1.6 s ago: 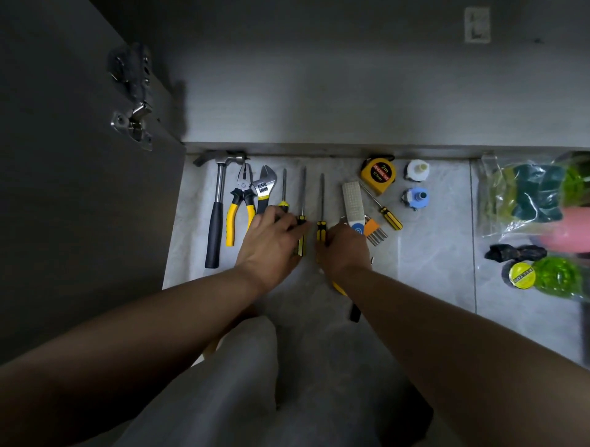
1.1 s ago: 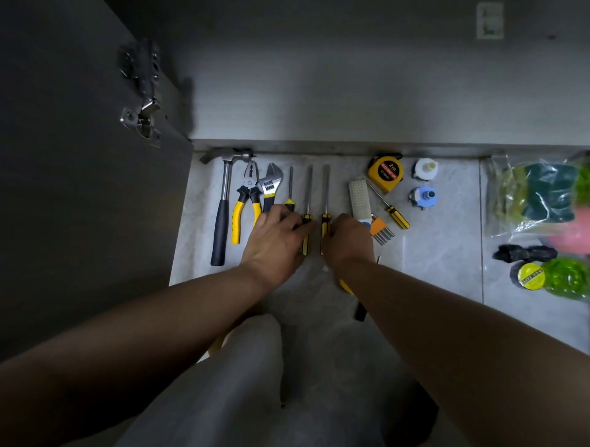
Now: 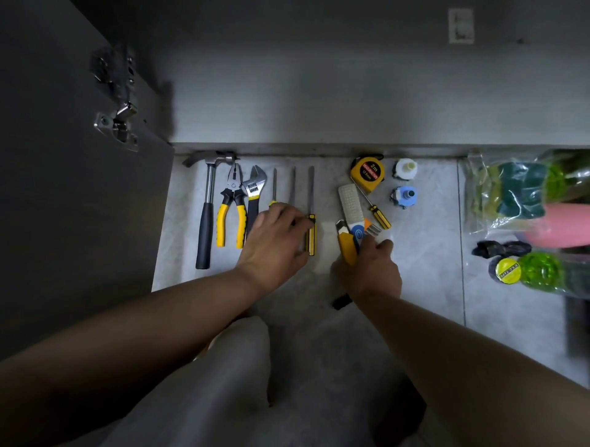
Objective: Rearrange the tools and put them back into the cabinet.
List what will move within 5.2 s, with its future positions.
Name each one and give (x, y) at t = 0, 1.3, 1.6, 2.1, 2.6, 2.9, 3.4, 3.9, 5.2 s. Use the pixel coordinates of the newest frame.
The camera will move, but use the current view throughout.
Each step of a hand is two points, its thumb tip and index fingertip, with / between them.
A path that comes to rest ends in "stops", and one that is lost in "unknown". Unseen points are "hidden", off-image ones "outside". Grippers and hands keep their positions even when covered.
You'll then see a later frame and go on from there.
small yellow striped screwdriver: (373, 209) (373, 209) (392, 211) (360, 224) (327, 225) (338, 208) stops
yellow utility knife: (347, 245) (336, 287) (331, 302) (331, 297) (321, 304) (333, 302) (356, 248) (368, 239) (358, 246)
hex key set in orange holder: (371, 228) (400, 229) (396, 228) (390, 227) stops
white and blue cleaning brush: (356, 226) (407, 231) (382, 223) (382, 223) (382, 223) (390, 240) (504, 286) (531, 340) (481, 319)
left hand: (303, 252)/(306, 224) (342, 291)/(327, 294) (334, 307)/(323, 309) (332, 300)/(322, 301) (324, 306)/(314, 306) (336, 305)/(326, 305) (358, 251)/(341, 256) (367, 250)/(359, 238) (357, 260)/(368, 233)
right hand: (339, 260)/(364, 241) (390, 236)/(400, 223) (400, 230)/(405, 209) (359, 231)/(366, 231) (344, 238)/(346, 238) (384, 250)/(395, 238) (467, 299)/(482, 292) (484, 348)/(507, 358) (402, 275)/(397, 268)

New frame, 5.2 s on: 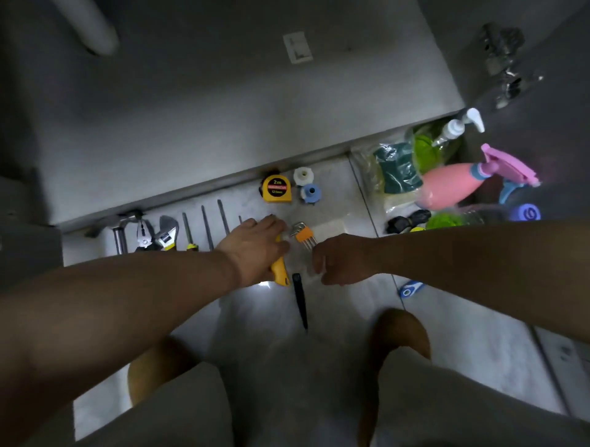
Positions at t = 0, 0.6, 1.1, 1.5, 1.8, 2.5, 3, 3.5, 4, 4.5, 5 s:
claw hammer with black handle: (120, 240) (120, 240) (120, 240) (120, 240) (120, 240) (120, 240) (120, 240) (120, 240) (120, 240) (115, 268) (133, 282)
yellow utility knife: (278, 261) (267, 245) (270, 256) (270, 256) (270, 256) (269, 250) (262, 239) (262, 239) (258, 234) (263, 238) (263, 238)
slim black tester screwdriver: (301, 300) (301, 300) (301, 300) (301, 300) (301, 300) (301, 300) (302, 264) (284, 227) (282, 236) stops
yellow tape measure: (277, 188) (277, 188) (277, 188) (283, 202) (309, 230) (325, 224) stops
hex key set in orange holder: (305, 236) (300, 235) (324, 237) (331, 236) (347, 233) (353, 239) stops
left hand: (281, 274)/(287, 246) (257, 249)/(275, 235) (260, 237)/(280, 218) (271, 222)/(296, 202) (289, 244)/(319, 219) (260, 245)/(279, 231) (220, 250)/(234, 236) (188, 262)/(196, 247) (150, 268)/(137, 251) (131, 284)/(120, 279) (164, 287)/(172, 280)
right hand: (323, 276)/(320, 270) (307, 244)/(299, 222) (326, 246)/(321, 219) (329, 242)/(333, 215) (347, 239)/(350, 214) (320, 285)/(291, 267) (313, 267)/(309, 260) (285, 245)/(292, 238) (258, 240)/(261, 223) (229, 255)/(231, 255) (202, 277)/(201, 275)

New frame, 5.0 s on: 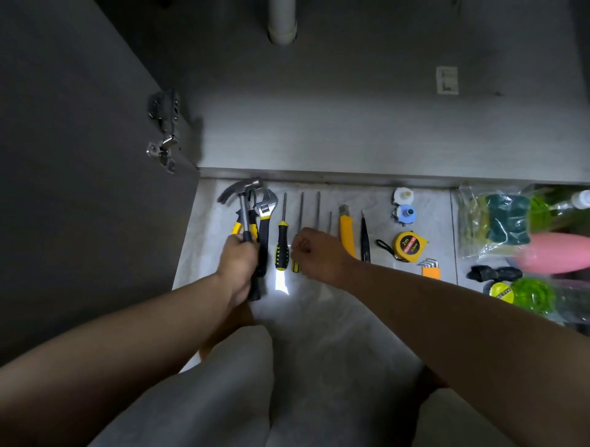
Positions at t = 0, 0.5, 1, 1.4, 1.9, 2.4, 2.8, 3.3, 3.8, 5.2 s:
claw hammer with black handle: (247, 235) (292, 238) (291, 255) (290, 249) (335, 180) hidden hidden outside (236, 70) (214, 56)
yellow-handled pliers: (243, 221) (243, 221) (245, 217) (245, 216) (277, 195) outside outside (457, 57) (365, 121) (344, 157)
left hand: (258, 249)/(266, 246) (280, 237)/(291, 236) (253, 240)/(232, 225) (262, 243)/(237, 231) (299, 217)/(287, 216) unknown
right hand: (294, 252)/(293, 250) (281, 268)/(280, 261) (298, 293)/(295, 281) (296, 288)/(292, 273) (331, 230)/(326, 217) outside/(574, 151) unknown

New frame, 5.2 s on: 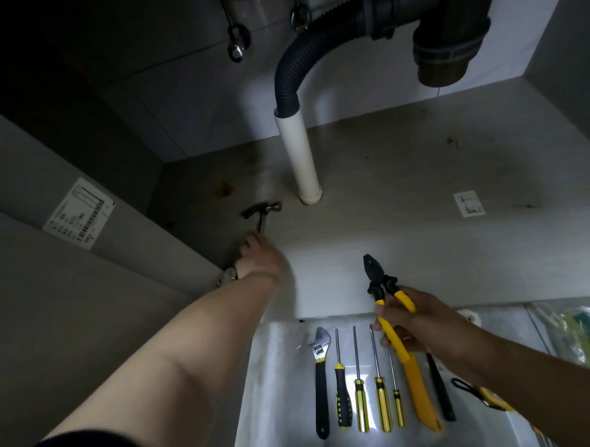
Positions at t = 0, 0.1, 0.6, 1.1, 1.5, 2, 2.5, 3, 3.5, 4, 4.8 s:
claw hammer with black handle: (261, 226) (261, 225) (258, 246) stops
yellow-handled pliers: (387, 297) (382, 292) (344, 276) (287, 241) (282, 250) stops
adjustable wrench: (321, 382) (321, 382) (321, 382) (321, 382) (321, 382) (322, 369) (313, 384) (339, 348) (317, 255) (311, 245) (303, 247)
screwdriver with thick black and yellow grip: (341, 379) (341, 379) (341, 379) (341, 379) (341, 379) (341, 379) (346, 379) (374, 344) (391, 285) (365, 277) (331, 249)
left hand: (265, 250)/(252, 231) (273, 255)/(263, 236) (362, 273)/(349, 265) (299, 257)/(279, 240) (295, 282)/(287, 266) (326, 395)/(311, 386) (311, 406)/(302, 408) (341, 372)/(339, 366) (321, 266)/(312, 268) (309, 276)/(315, 262) (296, 280)/(301, 267)
right hand: (376, 305)/(377, 309) (375, 303)/(372, 305) (342, 315)/(338, 282) (374, 330)/(366, 313) (372, 344)/(360, 336) (360, 411)/(363, 415) (333, 410)/(345, 411) (373, 389)/(379, 379) (381, 313)/(390, 315) (360, 305)/(370, 306) (325, 266)/(337, 262)

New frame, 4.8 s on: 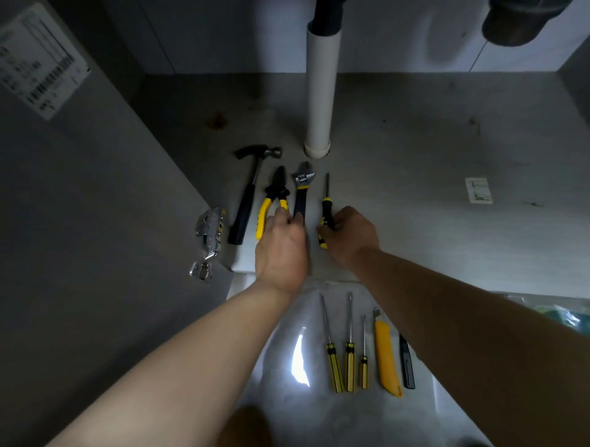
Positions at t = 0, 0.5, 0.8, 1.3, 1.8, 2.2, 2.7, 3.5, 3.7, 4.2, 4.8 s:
long yellow striped screwdriver: (331, 346) (331, 346) (329, 346) (307, 352) (370, 328) (367, 210) (357, 204) (351, 204) (352, 204) (378, 197) (378, 197)
long yellow striped flathead screwdriver: (349, 344) (349, 344) (350, 347) (343, 359) (441, 307) (417, 229) (385, 216) (365, 207) (365, 207) (380, 200) (380, 200)
left hand: (289, 234)/(295, 221) (324, 335)/(328, 317) (335, 372)/(342, 351) (305, 374)/(310, 359) (350, 354)/(364, 335) (359, 229)/(368, 220) (348, 242)/(356, 220) (323, 238)/(338, 216) (326, 236)/(340, 212) (369, 354)/(377, 343) (347, 382)/(366, 361)
right hand: (322, 225)/(334, 224) (353, 268)/(351, 270) (355, 356)/(355, 356) (339, 389)/(350, 385) (422, 340)/(441, 339) (405, 259)/(409, 263) (378, 241)/(379, 242) (358, 234)/(365, 223) (357, 233)/(363, 222) (398, 339)/(406, 343) (377, 365)/(388, 370)

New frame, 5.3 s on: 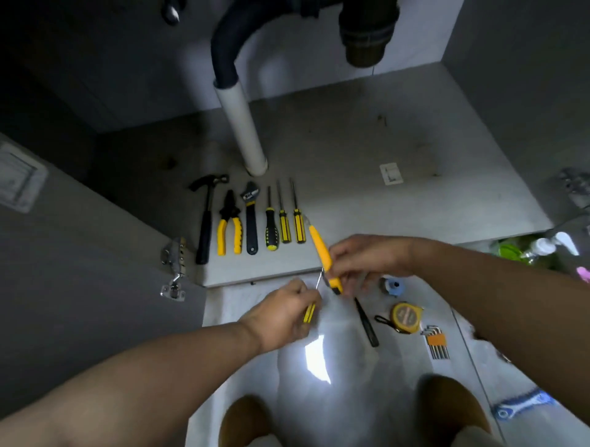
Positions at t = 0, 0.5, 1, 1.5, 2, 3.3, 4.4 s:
small yellow striped screwdriver: (313, 300) (315, 213) (311, 213) (310, 214) (309, 209) stops
yellow utility knife: (324, 255) (351, 210) (337, 212) (328, 207) stops
slim black tester screwdriver: (366, 323) (366, 323) (366, 323) (366, 323) (366, 323) (337, 314) (338, 216)
yellow tape measure: (406, 316) (406, 316) (406, 316) (406, 316) (406, 316) (382, 280) (352, 175)
left hand: (306, 327)/(318, 306) (322, 231)/(322, 213) (314, 231)/(316, 215) (314, 229)/(317, 214) (347, 280)/(346, 273) (329, 329)/(342, 320) (346, 234)/(349, 217)
right hand: (326, 278)/(331, 280) (350, 225)/(360, 229) (338, 226)/(348, 220) (325, 217)/(341, 212) (371, 247)/(371, 247) (377, 304)/(377, 265) (371, 185)/(372, 165)

